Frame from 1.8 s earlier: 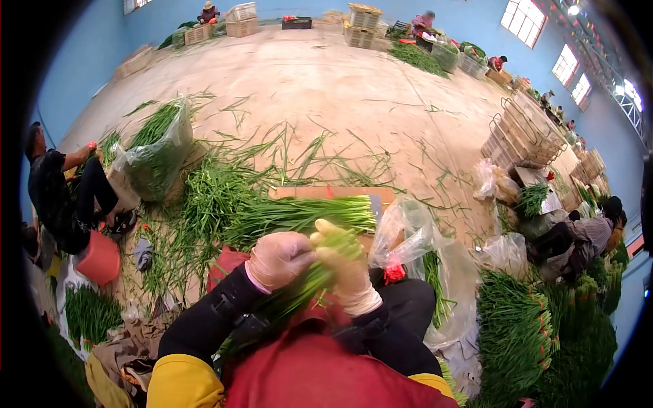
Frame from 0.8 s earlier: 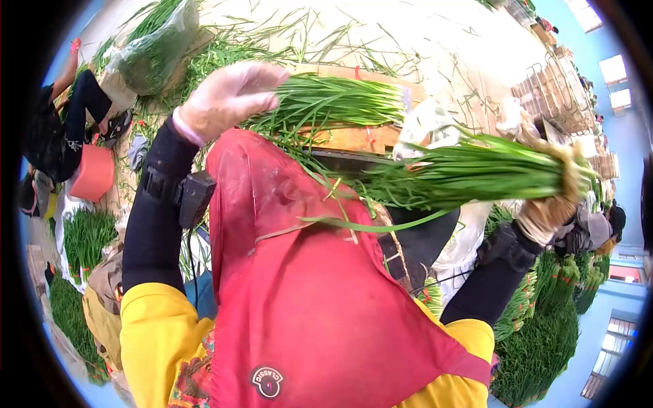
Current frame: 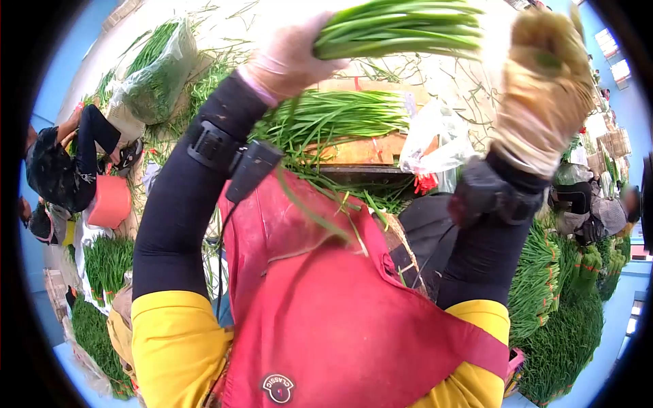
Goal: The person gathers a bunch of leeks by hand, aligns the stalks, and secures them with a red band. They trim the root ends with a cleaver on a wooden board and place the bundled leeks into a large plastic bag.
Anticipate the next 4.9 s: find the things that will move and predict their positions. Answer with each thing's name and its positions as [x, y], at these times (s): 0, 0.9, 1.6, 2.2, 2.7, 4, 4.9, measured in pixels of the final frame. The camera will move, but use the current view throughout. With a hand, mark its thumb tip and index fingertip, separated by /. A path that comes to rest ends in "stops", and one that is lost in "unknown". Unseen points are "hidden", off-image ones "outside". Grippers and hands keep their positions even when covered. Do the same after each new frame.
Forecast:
bunch of green leeks: [362, 33] [339, 105] [337, 103] [333, 106] [329, 109] [319, 105] [317, 109]
red band: [357, 85] [357, 85] [357, 85] [357, 85] [357, 85] [373, 106] [372, 112]
left hand: [348, 60]/[349, 18] [365, 115]/[371, 80] [368, 115]/[376, 74] [362, 117]/[368, 76] [361, 120]/[364, 83] [378, 105]/[362, 90] [373, 115]/[371, 102]
right hand: [570, 40]/[558, 12] [409, 116]/[403, 112] [392, 90]/[392, 86] [394, 93]/[393, 93] [395, 136]/[386, 121] [374, 83]/[374, 85] [374, 108]/[369, 101]

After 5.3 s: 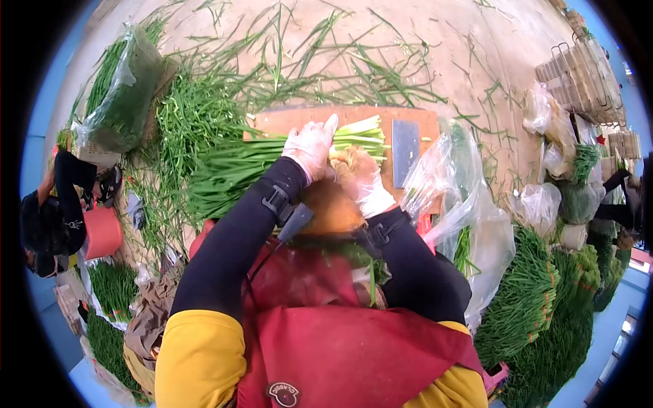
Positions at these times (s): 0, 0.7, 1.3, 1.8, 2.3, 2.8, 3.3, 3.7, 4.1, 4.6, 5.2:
bunch of green leeks: [276, 161] [271, 156] [277, 147] [280, 152] [281, 149] [295, 152] [284, 160] [270, 163] stops
steel cleaver with black handle: [405, 151] [404, 159] [390, 157] [426, 153] [394, 157] [403, 155] [394, 147] stops
red band: [345, 156] [329, 140] [316, 133] [330, 139] [327, 136] [345, 136] [355, 136] [349, 145] [343, 154] [342, 150] hidden
left hand: [327, 160]/[332, 117] [337, 158]/[328, 138] [337, 159]/[342, 133] [343, 165]/[332, 133] [341, 164]/[333, 134] [357, 162]/[348, 133] [357, 167]/[348, 135] [347, 165]/[344, 129] [347, 167]/[342, 134] [343, 168]/[341, 144] [337, 164]/[345, 137]
right hand: [334, 161]/[330, 155] [406, 187]/[418, 169] [394, 182]/[404, 158] [401, 184]/[414, 163] [387, 185]/[397, 163] [391, 187]/[393, 176] [364, 140]/[365, 125] [334, 158]/[333, 149] [347, 173]/[343, 157] [344, 156]/[339, 144] [346, 163]/[341, 154]

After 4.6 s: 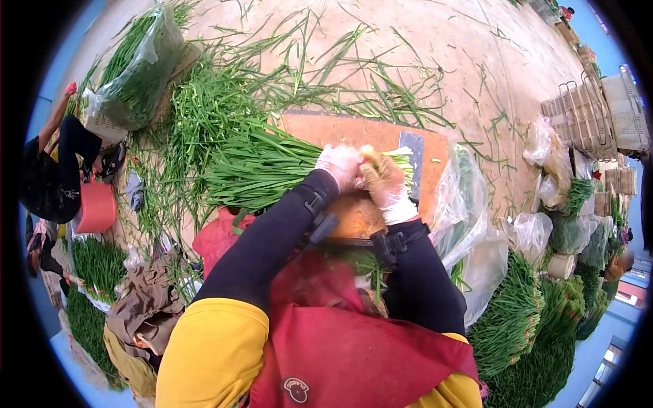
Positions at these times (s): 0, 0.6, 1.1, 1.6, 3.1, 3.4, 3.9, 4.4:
red band: [362, 160] hidden hidden hidden [371, 168] [365, 174] stops
left hand: [360, 177]/[360, 154] [355, 173]/[365, 149] [358, 172]/[367, 159] [366, 159]/[367, 159] [351, 179]/[369, 173] [358, 180]/[369, 176] stops
right hand: [366, 166]/[362, 154] [365, 173]/[361, 164] [367, 176]/[362, 170] [363, 177]/[360, 170] [353, 188]/[349, 185] [370, 182]/[366, 178] [383, 164]/[386, 166] [410, 165]/[410, 162]

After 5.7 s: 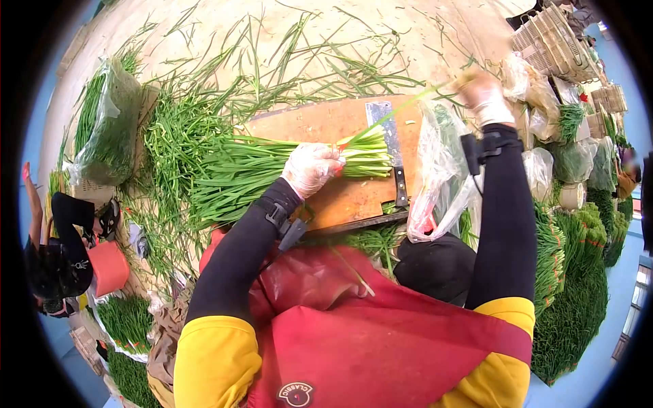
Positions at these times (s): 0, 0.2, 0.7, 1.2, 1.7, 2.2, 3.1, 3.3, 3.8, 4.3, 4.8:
bunch of green leeks: [278, 171] [278, 167] [291, 165] [274, 157] [281, 163] [280, 163] [288, 164] [276, 166] [289, 173] stops
steel cleaver with black handle: [388, 139] [388, 139] [388, 139] [388, 139] [388, 139] [388, 139] [388, 139] [388, 139] [384, 141] [392, 145] [381, 165]
left hand: [334, 167]/[340, 164] [336, 165]/[341, 162] [340, 164]/[341, 163] [329, 143]/[325, 144] [327, 165]/[334, 162] [332, 169]/[333, 166] [323, 134]/[316, 121] [334, 179]/[328, 136] [358, 180]/[359, 121] [363, 172]/[352, 136] [363, 164]/[350, 141]
right hand: [455, 82]/[460, 83] [458, 77]/[459, 75] [347, 151]/[347, 146] [327, 169]/[329, 167] [334, 163]/[335, 163] [346, 157]/[349, 153] [370, 176]/[374, 172] [394, 173]/[406, 157] [391, 177]/[400, 162] [397, 177]/[399, 162] [394, 201]/[397, 182]

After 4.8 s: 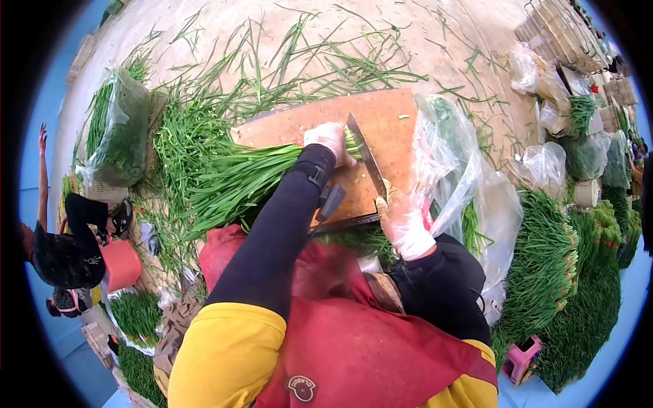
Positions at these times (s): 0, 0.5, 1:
steel cleaver with black handle: [368, 161] [367, 159] [358, 142]
right hand: [381, 197]/[385, 178] [382, 196]/[384, 178] [366, 176]/[371, 170]

